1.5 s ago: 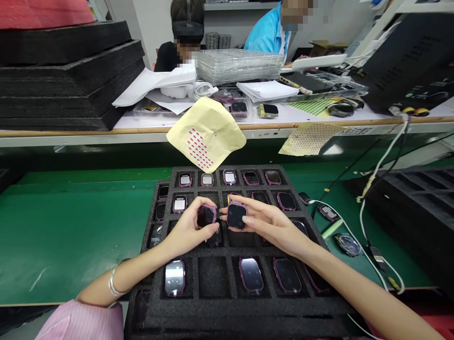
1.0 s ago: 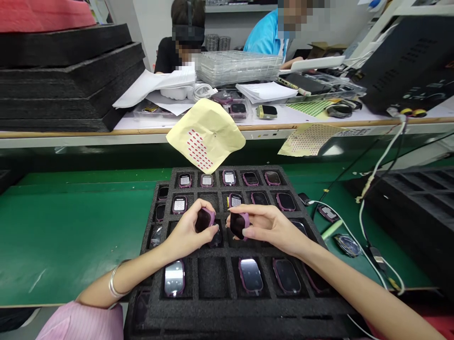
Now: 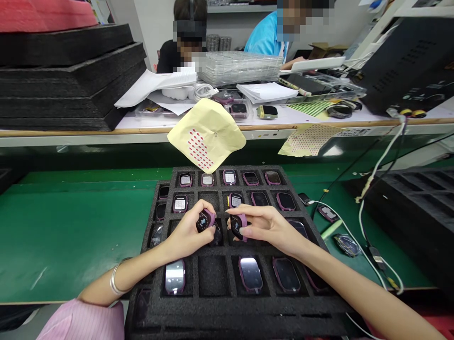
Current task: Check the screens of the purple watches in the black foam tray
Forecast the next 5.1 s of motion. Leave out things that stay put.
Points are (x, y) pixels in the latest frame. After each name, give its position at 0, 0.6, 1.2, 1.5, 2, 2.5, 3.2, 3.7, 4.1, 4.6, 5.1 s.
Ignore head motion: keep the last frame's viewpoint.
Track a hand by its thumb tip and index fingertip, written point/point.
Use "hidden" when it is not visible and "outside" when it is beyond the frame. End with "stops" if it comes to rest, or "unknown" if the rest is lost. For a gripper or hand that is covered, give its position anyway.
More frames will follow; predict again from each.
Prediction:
purple smartwatch: (205, 221) (202, 218) (200, 217) (202, 218) (213, 216) (213, 216) (211, 216) (209, 211) (197, 204) (192, 203) (199, 209)
purple smartwatch: (238, 226) (240, 224) (243, 223) (240, 225) (240, 214) (242, 214) (244, 223) (239, 229) (238, 231) stops
purple smartwatch: (216, 237) (216, 237) (216, 237) (216, 237) (216, 237) (216, 237) (216, 237) (216, 237) (207, 232) (227, 209) (229, 219)
left hand: (213, 227)/(214, 218) (212, 222)/(210, 214) (210, 220)/(207, 211) (210, 221)/(209, 214) (211, 218)/(220, 204) (212, 218)/(221, 204) (218, 213)/(219, 203) (218, 212)/(217, 196) (202, 201)/(202, 189) (198, 199)/(196, 186) (210, 210)/(207, 195)
right hand: (241, 231)/(226, 210) (242, 229)/(229, 211) (246, 228)/(232, 209) (242, 230)/(229, 210) (242, 212)/(231, 197) (243, 216)/(232, 195) (244, 240)/(230, 206) (236, 230)/(224, 223) (205, 237)/(204, 222) (228, 202)/(220, 190) (233, 214)/(219, 203)

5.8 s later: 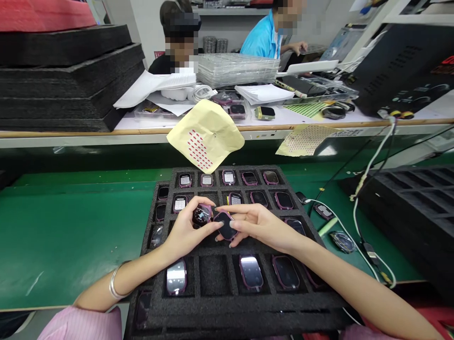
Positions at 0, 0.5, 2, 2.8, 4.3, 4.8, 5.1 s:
purple smartwatch: (226, 226) (225, 224) (235, 218) (236, 224) (235, 213) (239, 216) (233, 213)
left hand: (221, 222)/(214, 206) (222, 225)/(214, 203) (212, 223)/(211, 215) (209, 219)/(206, 212) (208, 213)/(211, 197) (206, 217)/(210, 197) (206, 221)/(211, 198)
right hand: (230, 222)/(213, 206) (231, 228)/(217, 212) (241, 220)/(226, 204) (241, 228)/(225, 210) (238, 206)/(223, 197) (235, 229)/(228, 200) (237, 230)/(224, 195)

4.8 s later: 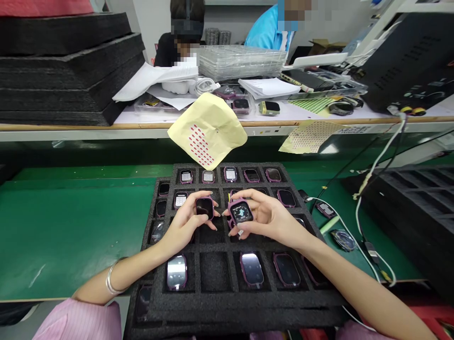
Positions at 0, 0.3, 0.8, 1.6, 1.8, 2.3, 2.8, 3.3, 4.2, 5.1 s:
purple smartwatch: (204, 209) (205, 209) (207, 212) (171, 192) (163, 192) (173, 207) (195, 223) (191, 225) (193, 230) (191, 233)
purple smartwatch: (241, 213) (234, 210) (237, 215) (211, 199) stops
purple smartwatch: hidden hidden hidden (185, 229) (182, 229) (210, 243) (227, 210) (224, 220) (222, 229) (224, 238)
left hand: (208, 214)/(212, 194) (208, 218)/(213, 195) (209, 220)/(215, 199) (181, 199)/(176, 176) (170, 196)/(167, 172) (186, 211)/(183, 198) (205, 230)/(203, 215) (204, 226)/(198, 218) (200, 234)/(198, 226) (201, 235)/(198, 227)
right hand: (237, 226)/(230, 197) (239, 227)/(226, 192) (234, 212)/(227, 199) (201, 219)/(196, 199) (184, 229)/(184, 225) (197, 251)/(196, 248) (230, 210)/(220, 197) (229, 220)/(213, 202) (225, 237)/(213, 214) (228, 250)/(215, 226)

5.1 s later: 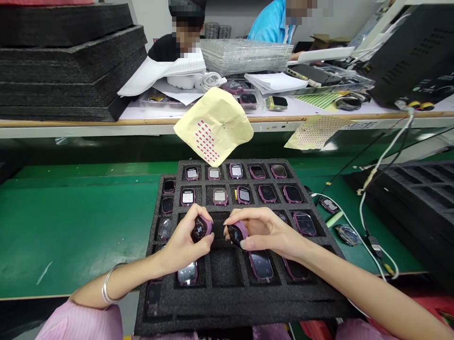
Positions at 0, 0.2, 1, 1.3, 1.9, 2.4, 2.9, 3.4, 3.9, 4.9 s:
purple smartwatch: (201, 230) (197, 230) (206, 219) (207, 220) (200, 226) (200, 227) (201, 223) (201, 225) (201, 226) (206, 218)
purple smartwatch: (238, 234) (250, 241) (234, 219) (236, 219) (232, 235) (235, 233) (235, 228) (235, 234) (239, 235) (236, 216)
left hand: (211, 232)/(209, 224) (208, 233)/(203, 226) (205, 224)/(214, 206) (206, 226)/(214, 208) (209, 231)/(207, 221) (210, 231)/(207, 222) (212, 227)/(207, 218) (210, 229)/(207, 221) (213, 231)/(206, 221) (206, 221)/(215, 205)
right hand: (243, 246)/(228, 223) (259, 256)/(239, 227) (236, 227)/(224, 200) (237, 223)/(226, 200) (239, 244)/(224, 221) (239, 240)/(226, 219) (238, 234)/(227, 214) (238, 239)/(227, 219) (242, 242)/(229, 218) (238, 217)/(226, 198)

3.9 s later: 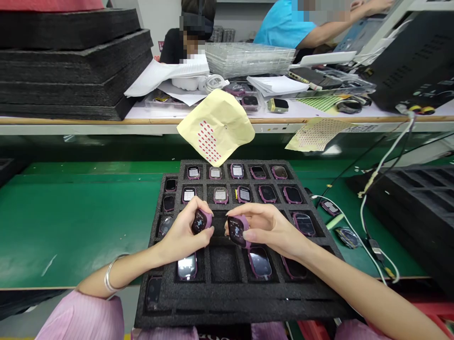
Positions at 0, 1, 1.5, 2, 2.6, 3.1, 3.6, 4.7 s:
purple smartwatch: (238, 230) (236, 214) (237, 215) (232, 229) (234, 229) (234, 225) (237, 226) (253, 233)
left hand: (213, 227)/(207, 217) (207, 218)/(216, 203) (210, 221)/(216, 204) (209, 232)/(209, 221) (209, 229)/(209, 220) (212, 227)/(211, 218) (213, 221)/(209, 212) (207, 227)/(200, 219)
right hand: (241, 237)/(229, 215) (237, 214)/(226, 197) (237, 215)/(228, 196) (237, 237)/(225, 214) (235, 234)/(225, 214) (235, 229)/(226, 211) (239, 232)/(229, 212) (260, 241)/(245, 218)

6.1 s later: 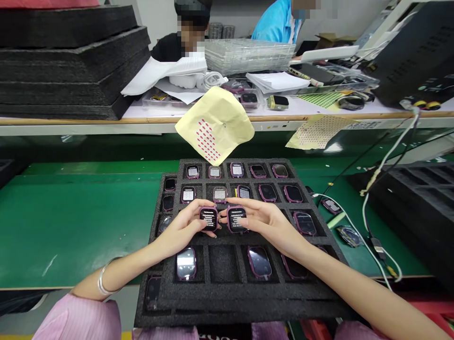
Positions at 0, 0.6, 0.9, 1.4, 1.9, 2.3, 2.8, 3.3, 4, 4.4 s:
purple smartwatch: (209, 219) (206, 219) (195, 218) (194, 222) (202, 222) (206, 210) (207, 216) (204, 218) (202, 213) (202, 214)
purple smartwatch: (237, 218) (237, 216) (226, 217) (221, 225) stops
purple smartwatch: (259, 263) (259, 263) (259, 263) (256, 262) (264, 260) (242, 211) (249, 223) (248, 225) stops
left hand: (208, 220)/(217, 206) (213, 218)/(213, 207) (202, 214)/(204, 207) (201, 228)/(204, 209) (212, 228)/(211, 209) (217, 211)/(215, 196) (220, 222)/(217, 206) (212, 221)/(213, 212) (211, 216)/(210, 208) (212, 216)/(210, 207)
right hand: (236, 218)/(226, 199) (234, 233)/(225, 196) (221, 230)/(215, 206) (259, 263)/(258, 258) (253, 262)/(249, 256) (248, 200)/(230, 192) (253, 213)/(232, 201) (251, 217)/(233, 204) (251, 215)/(236, 203) (252, 217)/(236, 205)

